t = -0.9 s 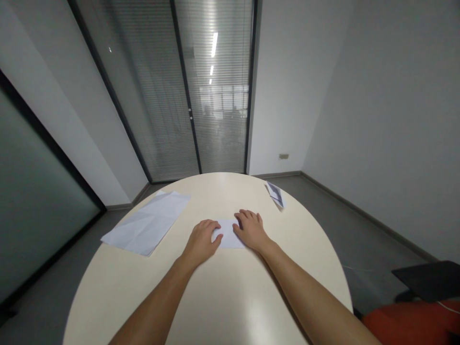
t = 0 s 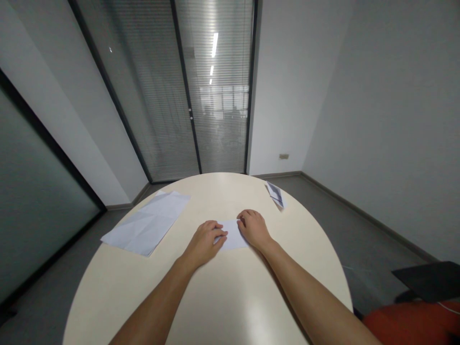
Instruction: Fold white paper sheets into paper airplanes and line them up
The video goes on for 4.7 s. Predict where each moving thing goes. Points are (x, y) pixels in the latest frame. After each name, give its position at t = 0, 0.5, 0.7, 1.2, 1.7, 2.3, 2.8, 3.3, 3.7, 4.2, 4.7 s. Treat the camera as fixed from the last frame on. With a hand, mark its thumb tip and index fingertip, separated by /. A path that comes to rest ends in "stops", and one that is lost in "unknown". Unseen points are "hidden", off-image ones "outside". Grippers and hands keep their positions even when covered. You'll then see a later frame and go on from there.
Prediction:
folded white paper: (230, 234) (230, 236) (230, 237) (229, 237) (224, 245) (222, 233) (222, 222) (223, 224) (224, 229) stops
left hand: (225, 238)/(228, 235) (224, 241)/(229, 234) (224, 241)/(228, 234) (222, 237)/(227, 225) (218, 227)/(220, 227) (211, 222)/(215, 221) (209, 221)/(214, 220) (210, 233)/(218, 226) (216, 238)/(223, 230) (217, 237)/(223, 230) (218, 241)/(227, 234)
right hand: (241, 221)/(239, 220) (240, 220)/(239, 221) (240, 221)/(239, 221) (237, 217)/(235, 218) (226, 227)/(224, 215) (224, 240)/(226, 207) (231, 221)/(224, 207) (238, 231)/(229, 230) (229, 238)/(221, 233) (232, 234)/(225, 226) (236, 236)/(226, 228)

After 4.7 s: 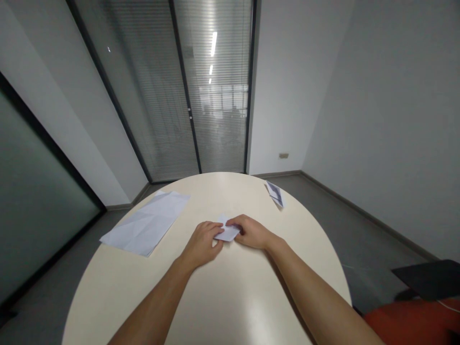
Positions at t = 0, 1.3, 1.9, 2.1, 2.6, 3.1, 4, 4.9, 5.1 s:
left hand: (218, 241)/(227, 233) (214, 230)/(220, 222) (219, 234)/(224, 227) stops
right hand: (237, 235)/(226, 227) (237, 225)/(227, 223) (230, 233)/(226, 229) (228, 235)/(225, 228) (238, 224)/(229, 223) (232, 230)/(229, 223) (234, 229)/(228, 221) (231, 234)/(227, 227) (230, 233)/(227, 228)

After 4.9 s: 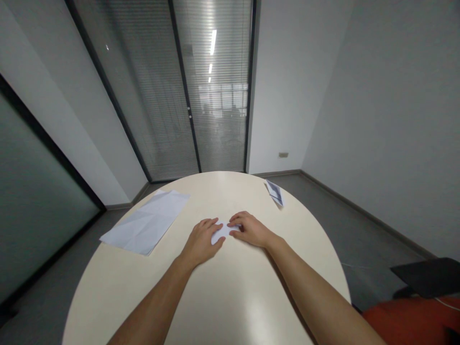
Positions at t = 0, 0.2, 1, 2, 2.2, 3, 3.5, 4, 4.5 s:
left hand: (222, 237)/(224, 225) (222, 236)/(224, 225) (220, 233)/(223, 226) (214, 223)/(209, 208) (213, 222)/(211, 209) (216, 231)/(224, 226) (226, 239)/(231, 238) (221, 234)/(226, 228) (222, 237)/(224, 232)
right hand: (231, 233)/(227, 227) (230, 232)/(227, 227) (230, 234)/(228, 227) (231, 223)/(227, 222) (232, 222)/(227, 215) (235, 225)/(225, 221) (231, 229)/(225, 224) (228, 238)/(224, 225) (228, 239)/(223, 223)

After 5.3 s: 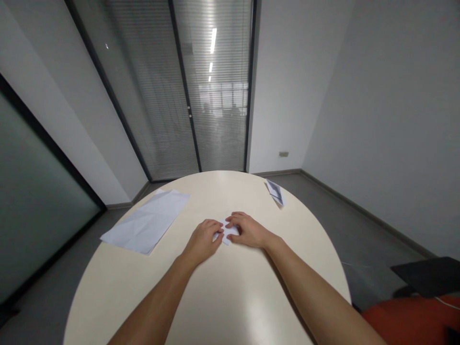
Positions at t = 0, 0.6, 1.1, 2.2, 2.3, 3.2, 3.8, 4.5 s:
left hand: (222, 234)/(224, 234) (221, 237)/(224, 232) (222, 236)/(225, 232) (222, 235)/(225, 226) (222, 235)/(225, 227) (222, 234)/(224, 224) (221, 235)/(224, 224) (220, 236)/(216, 228)
right hand: (230, 238)/(226, 229) (229, 238)/(224, 227) (231, 227)/(228, 223) (227, 242)/(225, 222) stops

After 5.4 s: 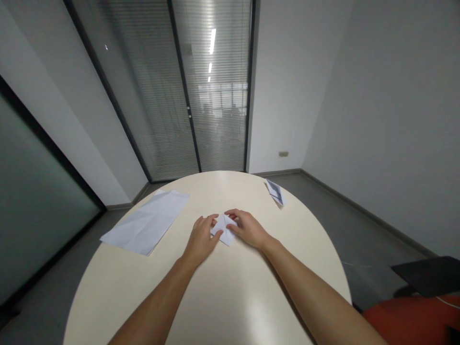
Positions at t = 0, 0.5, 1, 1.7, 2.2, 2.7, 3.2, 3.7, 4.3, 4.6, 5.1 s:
folded white paper: (224, 229) (223, 224) (222, 224) (222, 223) (220, 219) (221, 216) (225, 218) (223, 218) (224, 223) stops
left hand: (219, 230)/(220, 218) (217, 222)/(219, 222) (215, 221)/(218, 223) (208, 216)/(210, 217) (203, 214)/(204, 213) (202, 215)/(201, 213) (207, 218)/(208, 214) (207, 218)/(206, 210) (219, 224)/(224, 221) (217, 223)/(222, 221) (218, 227)/(221, 228)
right hand: (229, 226)/(224, 215) (228, 217)/(224, 215) (228, 216)/(226, 218) (236, 211)/(234, 208) (241, 212)/(237, 210) (243, 215)/(238, 208) (226, 233)/(227, 204) (229, 224)/(228, 214) (228, 223)/(226, 223) (228, 220)/(224, 221) (229, 225)/(223, 226)

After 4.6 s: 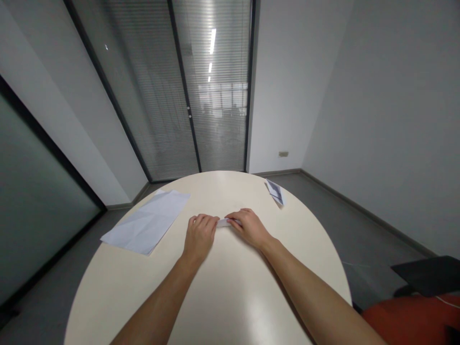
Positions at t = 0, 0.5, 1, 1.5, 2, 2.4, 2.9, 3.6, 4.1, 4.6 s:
left hand: (217, 223)/(221, 221) (218, 227)/(221, 228) (218, 231)/(221, 231) (221, 231)/(223, 232) (220, 231)/(223, 230) (220, 231)/(223, 230) (219, 231)/(223, 226) (219, 231)/(222, 230) (218, 230)/(221, 228) (213, 224)/(217, 223)
right hand: (228, 220)/(224, 221) (229, 225)/(223, 226) (228, 230)/(222, 229) (229, 230)/(223, 228) (229, 229)/(223, 228) (232, 228)/(228, 228) (232, 228)/(227, 227) (230, 227)/(227, 227) (231, 224)/(228, 226) (235, 223)/(230, 222)

